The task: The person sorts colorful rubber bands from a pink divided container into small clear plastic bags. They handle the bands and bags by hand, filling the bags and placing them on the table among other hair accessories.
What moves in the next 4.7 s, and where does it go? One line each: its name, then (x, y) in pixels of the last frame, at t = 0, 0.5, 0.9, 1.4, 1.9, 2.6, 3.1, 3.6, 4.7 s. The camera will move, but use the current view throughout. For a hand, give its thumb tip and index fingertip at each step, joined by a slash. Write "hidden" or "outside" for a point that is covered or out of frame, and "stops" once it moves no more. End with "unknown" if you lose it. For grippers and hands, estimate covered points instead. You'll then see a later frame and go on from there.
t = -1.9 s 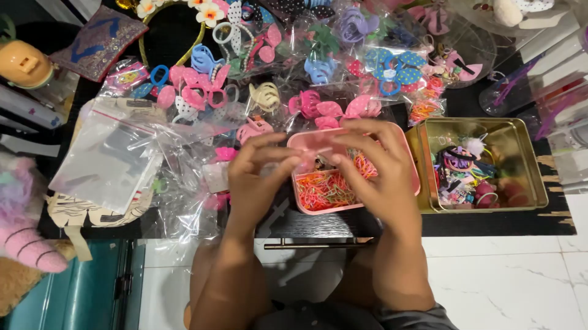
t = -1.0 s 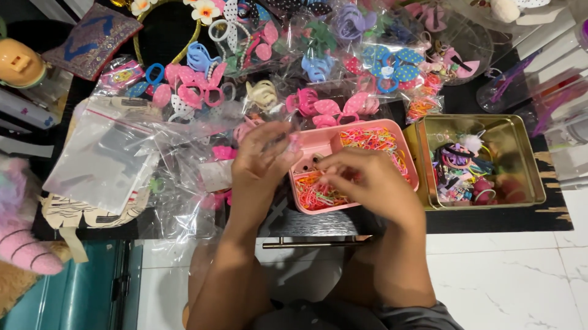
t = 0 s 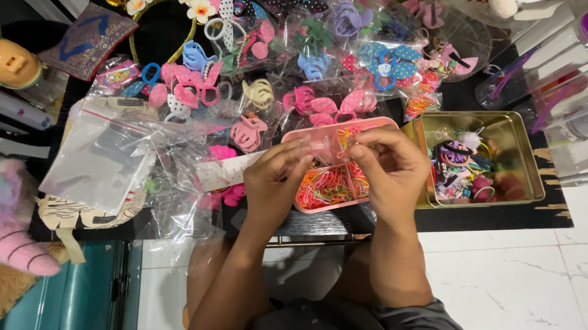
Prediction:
small clear plastic bag: (315, 149) (308, 160) (308, 161) (307, 151) (311, 154) (275, 152) (277, 153) (291, 154) (294, 155)
pinch of pale pink rubber bands: (346, 151) (318, 158) hidden hidden hidden hidden hidden hidden hidden
pinch of pink rubber bands: hidden hidden hidden hidden hidden hidden (316, 186) (326, 173) (330, 176)
left hand: (311, 159)/(310, 150) (313, 164)/(315, 151) (317, 167)/(316, 146) (307, 156)/(308, 141) (326, 167)/(323, 147) (295, 151)/(278, 122) (298, 152)/(279, 124) (308, 161)/(288, 127) (307, 160)/(293, 126)
right hand: (354, 149)/(360, 139) (326, 154)/(321, 156) (330, 152)/(324, 155) (335, 161)/(341, 147) (332, 155)/(338, 147) (308, 197)/(309, 188) (324, 187)/(316, 184) (331, 174)/(322, 167) (337, 171)/(332, 164)

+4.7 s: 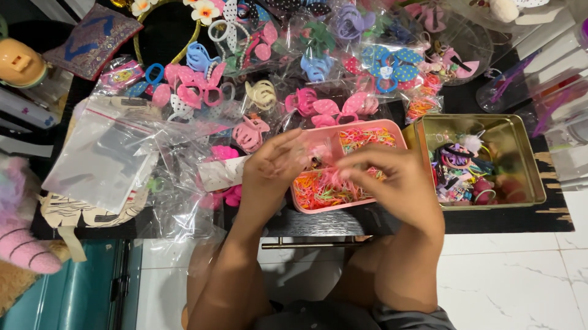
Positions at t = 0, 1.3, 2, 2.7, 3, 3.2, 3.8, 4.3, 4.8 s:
small clear plastic bag: (296, 156) (312, 155) (308, 158) (296, 152) (283, 145) (282, 145) (288, 144) (305, 148) (315, 152)
pinch of pink rubber bands: (332, 177) (327, 148) (319, 149) hidden hidden hidden hidden hidden hidden
pinch of pastel rubber bands: hidden hidden hidden hidden hidden hidden (321, 174) (348, 154) (351, 145)
left hand: (309, 161)/(296, 127) (321, 167)/(320, 144) (317, 165)/(319, 146) (305, 143)/(311, 132) (291, 149)/(277, 130) (292, 148)/(275, 131) (291, 147)/(279, 126) (304, 152)/(299, 144) (312, 159)/(311, 152)
right hand: (340, 172)/(334, 165) (338, 148)/(331, 147) (329, 154)/(325, 147) (348, 149)/(347, 138) (313, 198)/(315, 187) (314, 196)/(317, 187) (327, 174)/(316, 168) (354, 150)/(352, 142) (360, 143)/(357, 136)

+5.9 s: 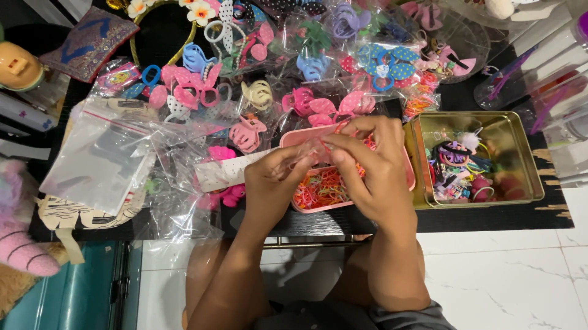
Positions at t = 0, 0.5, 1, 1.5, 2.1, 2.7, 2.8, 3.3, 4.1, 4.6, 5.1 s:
small clear plastic bag: (308, 156) (308, 154) (305, 158) (285, 151) (289, 150) (311, 150) (309, 151) (309, 152) (287, 146) (284, 141) (285, 140)
pinch of orange and yellow rubber bands: hidden hidden hidden hidden (328, 163) (344, 126) (338, 127) (335, 135) hidden hidden hidden
left hand: (312, 159)/(309, 147) (310, 160)/(306, 145) (314, 165)/(301, 140) (292, 152)/(277, 132) (299, 152)/(291, 134) (315, 162)/(305, 144) (313, 163)/(305, 144) (315, 163)/(305, 144) (295, 149)/(283, 127) (288, 149)/(277, 130) (287, 147)/(277, 128)
right hand: (336, 149)/(323, 139) (318, 157)/(331, 148) (324, 148)/(324, 145) (305, 202)/(305, 190) (329, 172)/(325, 165) (341, 131)/(342, 126) (337, 134)/(336, 126) (345, 140)/(336, 130) (334, 137)/(326, 131) (322, 143)/(322, 149) (322, 154)/(318, 148)

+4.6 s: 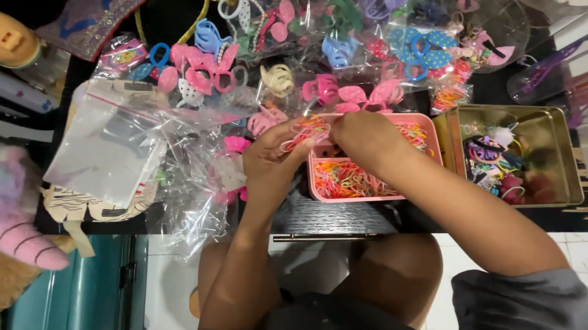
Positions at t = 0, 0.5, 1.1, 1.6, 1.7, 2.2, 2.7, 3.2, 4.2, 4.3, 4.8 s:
pale green rubber band: hidden hidden hidden hidden hidden (335, 129) (376, 117) (339, 119) hidden hidden hidden
left hand: (313, 142)/(301, 121) (312, 140)/(300, 119) (309, 139)/(298, 116) (306, 138)/(294, 116) (304, 137)/(294, 115) (305, 138)/(294, 113) (314, 145)/(308, 122) (322, 150)/(313, 128) (312, 141)/(301, 119) (310, 141)/(300, 118) (311, 140)/(296, 115)
right hand: (345, 135)/(344, 141) (346, 147)/(341, 140) (342, 137)/(335, 135) (334, 133)/(335, 138) (333, 136)/(335, 138) (340, 135)/(335, 126) (383, 113)/(386, 103) (343, 120)/(357, 117) (350, 126)/(342, 129) (355, 133)/(354, 131) (363, 132)/(364, 131)

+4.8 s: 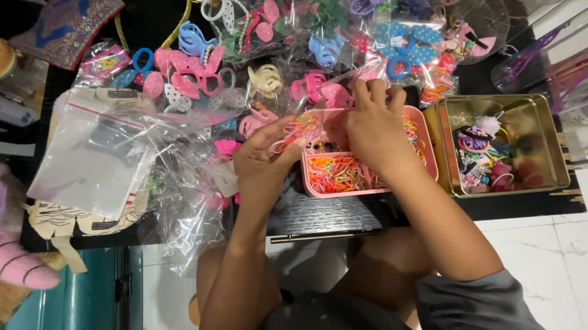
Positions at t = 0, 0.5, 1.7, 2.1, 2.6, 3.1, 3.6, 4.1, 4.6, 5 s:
small clear plastic bag: (299, 131) (303, 133) (306, 131) (317, 137) (323, 144) (291, 127) (290, 132) (294, 129) (331, 138) (341, 141)
pale rubber band: hidden hidden (348, 129) (373, 121) (339, 138) hidden hidden hidden hidden hidden
pinch of yellow and green rubber bands: hidden hidden hidden hidden hidden hidden hidden (348, 155) (377, 127) (358, 134)
left hand: (305, 140)/(288, 115) (312, 141)/(297, 117) (308, 140)/(294, 116) (317, 147)/(310, 127) (325, 149)/(317, 127) (304, 139)/(281, 112) (305, 141)/(276, 113) (301, 135)/(277, 108) (324, 147)/(319, 128) (333, 155)/(328, 133)
right hand: (355, 129)/(356, 127) (337, 146)/(346, 139) (356, 133)/(354, 127) (375, 122)/(378, 113) (336, 136)/(351, 131) (359, 159)/(355, 152) (343, 179)/(337, 172) (348, 161)/(346, 154) (384, 124)/(385, 126) (376, 133)/(366, 132)

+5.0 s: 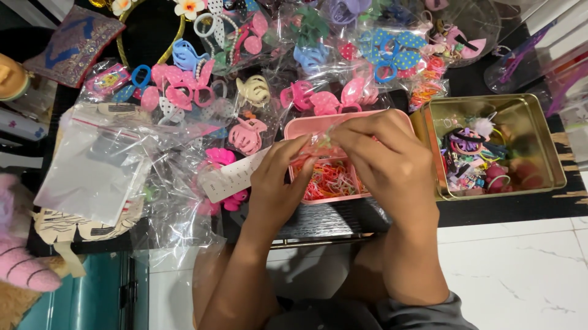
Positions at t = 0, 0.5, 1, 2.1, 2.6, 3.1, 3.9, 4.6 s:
small clear plastic bag: (315, 145) (313, 148) (280, 133) (294, 132) (299, 136) (301, 137) (313, 142) (293, 135)
left hand: (313, 159)/(306, 138) (315, 161)/(305, 136) (286, 147)/(280, 137) (296, 148)/(279, 127) (299, 150)/(285, 129) (300, 150)/(286, 130) (306, 156)/(301, 140) (295, 149)/(281, 129)
right hand: (343, 136)/(334, 135) (332, 141)/(325, 134) (327, 166)/(330, 162) (339, 163)/(333, 154) (340, 170)/(330, 165) (340, 162)/(332, 157) (350, 143)/(341, 127) (314, 182)/(312, 177)

